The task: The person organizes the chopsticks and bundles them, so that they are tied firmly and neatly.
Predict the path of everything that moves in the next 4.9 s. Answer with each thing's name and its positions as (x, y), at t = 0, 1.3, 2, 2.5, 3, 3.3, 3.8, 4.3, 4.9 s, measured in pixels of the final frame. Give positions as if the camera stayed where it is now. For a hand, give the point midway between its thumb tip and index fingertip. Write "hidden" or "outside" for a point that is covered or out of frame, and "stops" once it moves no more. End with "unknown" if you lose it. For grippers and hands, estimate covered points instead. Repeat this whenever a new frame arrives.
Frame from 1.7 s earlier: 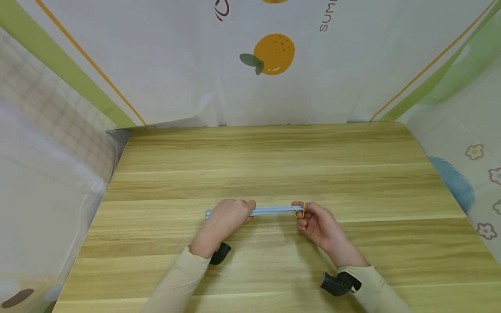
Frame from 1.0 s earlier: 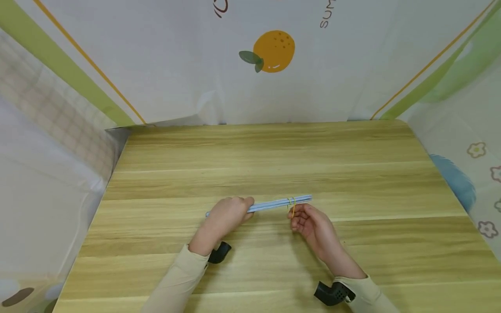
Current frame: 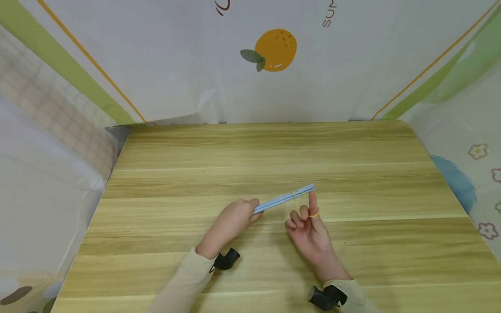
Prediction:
yellow rubber band: (302, 205) (301, 209) (295, 213) stops
left hand: (253, 214) (242, 215) (242, 214) (242, 215) stops
right hand: (311, 200) (301, 201) (294, 209) (295, 208) (293, 212) (290, 214) (285, 213) (292, 210) (292, 212)

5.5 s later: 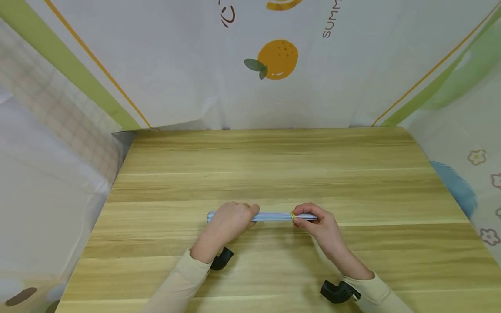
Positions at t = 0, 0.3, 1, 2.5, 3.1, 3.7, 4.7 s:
right hand: (291, 218) (290, 217) (292, 219) (284, 218) (280, 220) (290, 222) (274, 217)

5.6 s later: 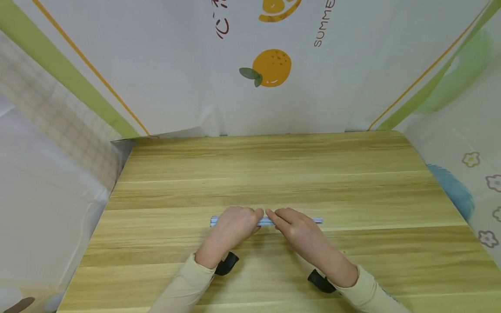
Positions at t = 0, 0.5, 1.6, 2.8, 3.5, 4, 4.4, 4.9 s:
right hand: (268, 216) (280, 223) (285, 215) (269, 219) (279, 224) (273, 223) (267, 222) (278, 227)

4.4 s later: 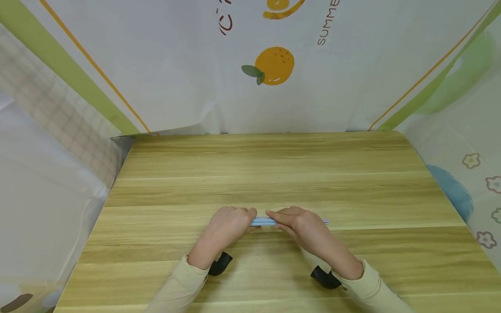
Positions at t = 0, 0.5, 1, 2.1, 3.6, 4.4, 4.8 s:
yellow rubber band: (281, 221) (281, 221) (278, 221) (274, 220) (273, 223) (271, 222) (270, 220)
right hand: (268, 221) (280, 226) (274, 222) (276, 224) (270, 225) (266, 222) (270, 222)

